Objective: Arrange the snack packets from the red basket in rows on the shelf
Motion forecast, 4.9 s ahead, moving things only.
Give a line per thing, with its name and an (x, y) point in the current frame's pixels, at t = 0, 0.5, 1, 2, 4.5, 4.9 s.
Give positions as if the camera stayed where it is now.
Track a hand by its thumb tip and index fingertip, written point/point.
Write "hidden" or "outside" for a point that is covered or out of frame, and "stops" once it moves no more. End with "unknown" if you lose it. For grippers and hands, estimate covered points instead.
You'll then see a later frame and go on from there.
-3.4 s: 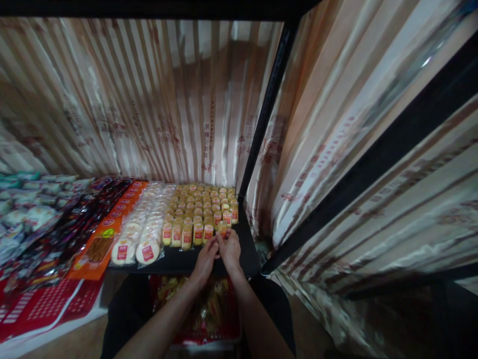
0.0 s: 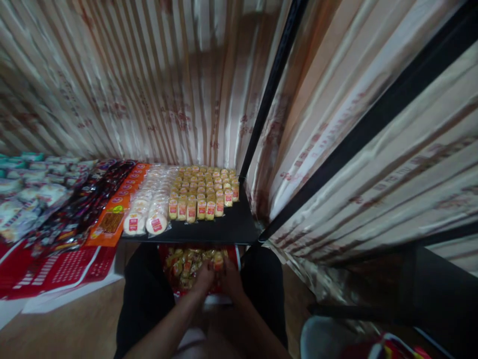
yellow snack packet with red label: (218, 262) (228, 236) (233, 217) (229, 207) stops
left hand: (211, 265)/(216, 267) (220, 246)/(225, 240) (230, 223)/(232, 220) (229, 217)/(231, 212) (203, 265)/(206, 255) (204, 260)/(208, 253)
right hand: (222, 267)/(218, 256) (233, 244)/(232, 231) (238, 221)/(238, 212) (233, 215)/(233, 204) (215, 267)/(207, 261) (215, 269)/(211, 256)

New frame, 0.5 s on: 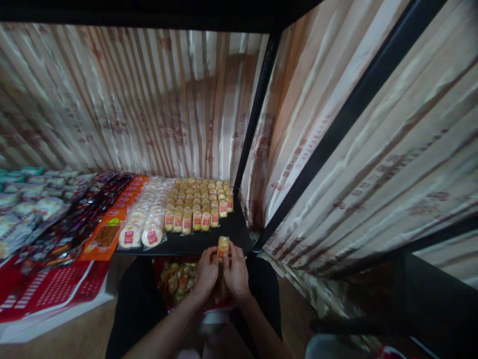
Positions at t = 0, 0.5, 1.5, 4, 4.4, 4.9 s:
yellow snack packet with red label: (223, 247) (228, 228) (224, 218) stops
yellow snack packet with red label: hidden hidden hidden (202, 274) (205, 272) (212, 255)
left hand: (215, 257)/(219, 251) (224, 234)/(226, 230) (223, 227)/(225, 223) (198, 278)/(201, 267) (199, 271)/(203, 264) (209, 243)/(209, 253)
right hand: (227, 254)/(226, 241) (232, 231)/(232, 222) (227, 225)/(227, 215) (210, 280)/(203, 274) (210, 281)/(206, 268) (217, 264)/(215, 253)

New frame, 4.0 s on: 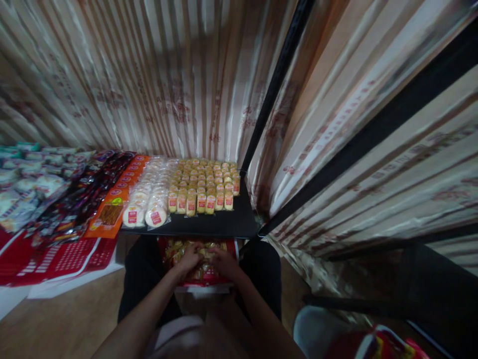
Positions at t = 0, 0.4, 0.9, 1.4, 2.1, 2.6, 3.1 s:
yellow snack packet with red label: (206, 254) (210, 254) (217, 239) (225, 231) (245, 203) (241, 191) (239, 191)
left hand: (202, 258)/(205, 248) (203, 253)/(207, 246) (215, 227)/(215, 237) (224, 230)/(222, 228) (237, 210)/(240, 204) stops
right hand: (214, 260)/(207, 254) (214, 261)/(211, 249) (222, 247)/(220, 236) (227, 238)/(226, 229) (243, 208)/(250, 201) (240, 197)/(245, 189) (239, 198)/(241, 191)

